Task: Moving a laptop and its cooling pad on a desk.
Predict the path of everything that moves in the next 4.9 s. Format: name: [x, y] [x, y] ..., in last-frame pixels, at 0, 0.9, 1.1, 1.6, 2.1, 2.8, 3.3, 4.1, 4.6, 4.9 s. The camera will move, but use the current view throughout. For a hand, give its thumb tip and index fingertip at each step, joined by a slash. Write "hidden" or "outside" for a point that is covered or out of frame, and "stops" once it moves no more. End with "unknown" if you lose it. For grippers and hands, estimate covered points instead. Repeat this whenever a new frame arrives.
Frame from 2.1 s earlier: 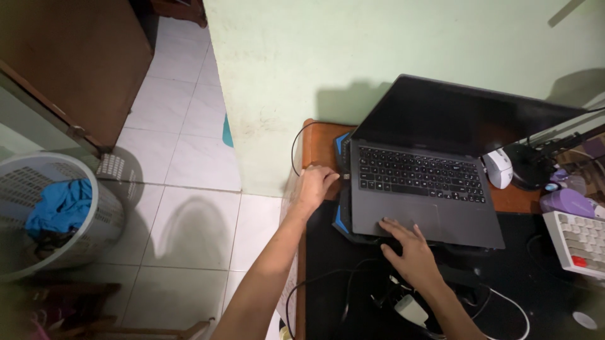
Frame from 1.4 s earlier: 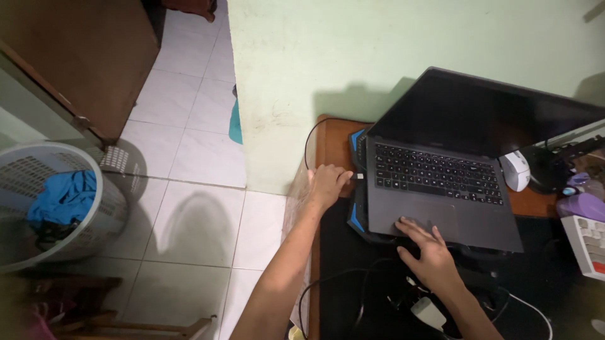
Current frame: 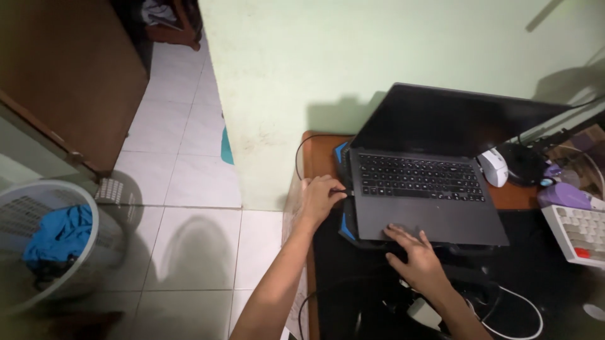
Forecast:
gray laptop: [425, 165] [425, 165] [425, 165] [420, 170] [421, 168] [419, 169] [415, 163] [411, 167] [412, 170] [414, 172]
black and blue cooling pad: [347, 210] [347, 210] [347, 210] [345, 207] [355, 203] [360, 208] [366, 206] [377, 213] [389, 213] [397, 217]
black USB cable: [297, 159] [310, 163] stops
left hand: [345, 195]/[342, 192] [365, 247]/[346, 207] [352, 260]/[323, 220] [337, 249]/[323, 221] [331, 242]/[316, 218] [332, 238]/[315, 219] [330, 229]/[316, 214] [319, 237]/[305, 218] [322, 239]/[310, 220] [326, 241]/[314, 221]
right hand: [389, 257]/[386, 230] [453, 235]/[465, 216] [475, 231]/[493, 216] [483, 210]/[467, 216] [488, 206]/[470, 213] [480, 208]/[465, 214] [476, 201]/[463, 208] stops

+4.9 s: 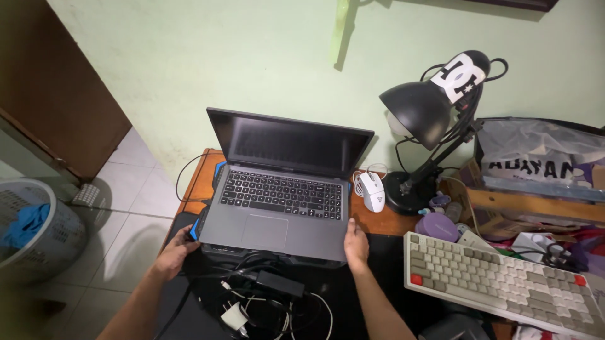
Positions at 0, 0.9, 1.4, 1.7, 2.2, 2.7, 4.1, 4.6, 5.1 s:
gray laptop: [284, 186] [275, 187] [282, 187] [284, 185] [287, 178] [289, 179] [279, 181] [214, 210] [129, 257]
black and blue cooling pad: [204, 215] [272, 249] stops
black USB cable: [178, 178] [178, 178] [178, 178] [178, 178] [183, 169] [180, 159] [222, 162] stops
left hand: [200, 242]/[200, 225] [217, 173]/[211, 188] [219, 180]/[214, 193] [196, 191]/[190, 189] [202, 208]/[201, 197] [212, 200]/[213, 191] [206, 197]/[208, 215] [137, 256]/[168, 262] outside/[95, 329]
right hand: [352, 218]/[350, 226] [349, 183]/[349, 196] [347, 192]/[345, 197] [348, 199]/[352, 202] [347, 197]/[349, 202] [350, 198]/[350, 202] [346, 191]/[346, 204] [299, 182]/[299, 192] [213, 185]/[221, 194]

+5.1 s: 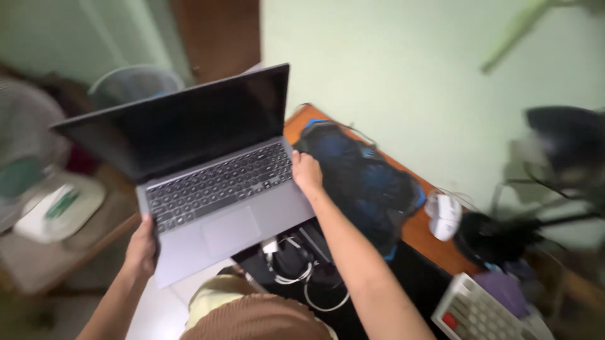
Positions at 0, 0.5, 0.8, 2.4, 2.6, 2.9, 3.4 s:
gray laptop: [210, 173] [197, 188] [200, 193] hidden [191, 218] [206, 200] [269, 205]
black and blue cooling pad: [364, 184] [364, 184] [364, 184] [372, 189] [375, 181] [401, 144] [448, 59]
black USB cable: [354, 130] [354, 130] [354, 130] [354, 130] [354, 130] [360, 31] [343, 103]
left hand: [147, 216]/[164, 212] [143, 234]/[157, 231] [146, 241]/[160, 238] unknown
right hand: [295, 150]/[296, 161] [275, 160]/[281, 170] [276, 164]/[283, 172] [438, 195]/[437, 189] [445, 190]/[445, 180] [464, 154]/[475, 144] [590, 53]/outside

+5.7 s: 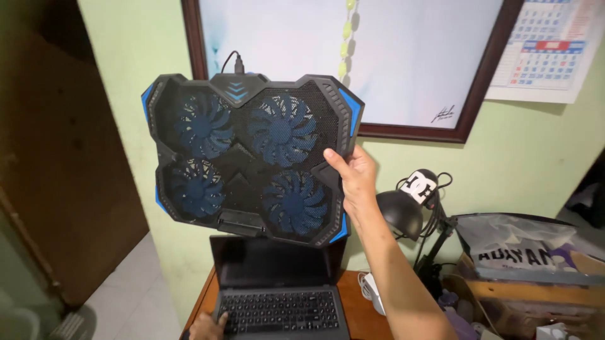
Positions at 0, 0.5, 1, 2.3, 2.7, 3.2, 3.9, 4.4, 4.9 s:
gray laptop: [276, 297] [264, 283] stops
black and blue cooling pad: [248, 159] [195, 198] outside [127, 337] [129, 330] [124, 332] [114, 326] [101, 330] [108, 321]
black USB cable: [229, 57] hidden hidden outside outside outside outside outside outside
left hand: [228, 313]/[208, 314] [90, 249]/[126, 243] outside/[20, 320] outside outside outside outside outside outside
right hand: [328, 154]/[332, 149] [251, 191]/[259, 185] outside outside outside outside outside outside outside

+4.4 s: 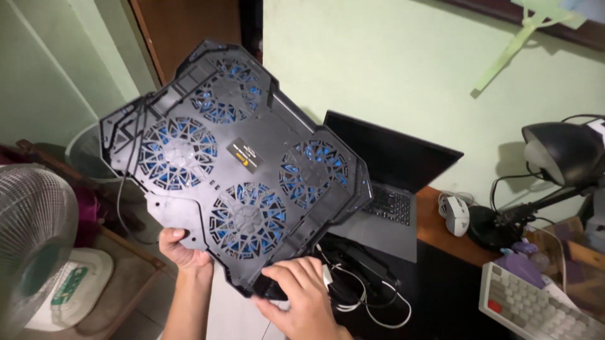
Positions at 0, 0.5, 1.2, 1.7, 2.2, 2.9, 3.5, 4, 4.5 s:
black and blue cooling pad: [236, 168] [235, 162] [239, 162] [253, 179] [251, 191] [261, 200] [237, 188] [257, 199] [250, 194]
black USB cable: [120, 198] [119, 190] [112, 189] [139, 205] [151, 213] [170, 223] [143, 203] [162, 214] [160, 209]
left hand: [179, 231]/[187, 195] [176, 226]/[185, 191] [175, 225]/[181, 188] [201, 245]/[219, 219] [211, 255]/[230, 222] [222, 257]/[238, 227] unknown
right hand: [257, 297]/[267, 271] [289, 263]/[299, 243] [294, 247]/[296, 237] [255, 98]/[272, 65] [209, 117]/[214, 101] [218, 132]/[229, 120] [230, 130]/[228, 111] [225, 126]/[225, 107] [230, 130]/[232, 107]

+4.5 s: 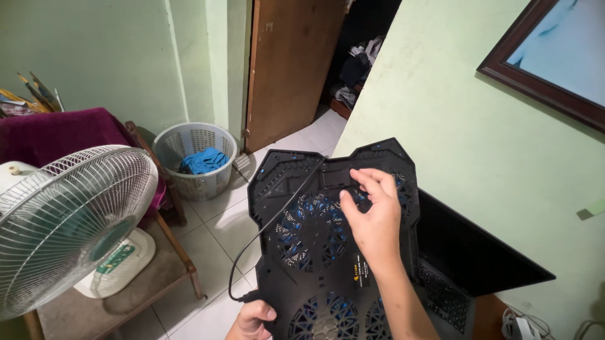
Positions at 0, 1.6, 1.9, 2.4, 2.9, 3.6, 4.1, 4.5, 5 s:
black and blue cooling pad: [336, 260] [340, 256] [349, 261] [382, 269] [407, 237] [425, 238] [434, 239] [439, 240] [425, 261]
black USB cable: [246, 246] [244, 226] [261, 222] [292, 224] [346, 264] [436, 126] [488, 144] [490, 151] [474, 177]
left hand: [267, 325]/[269, 319] [272, 275]/[291, 251] [289, 266]/[302, 247] [317, 236]/[329, 230] [357, 178]/[358, 190] [324, 186]/[320, 180] [353, 177]/[358, 182] [356, 181]/[359, 184] [365, 191]/[367, 207]
right hand: [344, 194]/[352, 172] outside outside outside/[430, 329] [462, 292]/[487, 280] [572, 273]/[559, 265] [580, 281]/[556, 277] [576, 282]/[554, 280] [559, 299]/[535, 298]

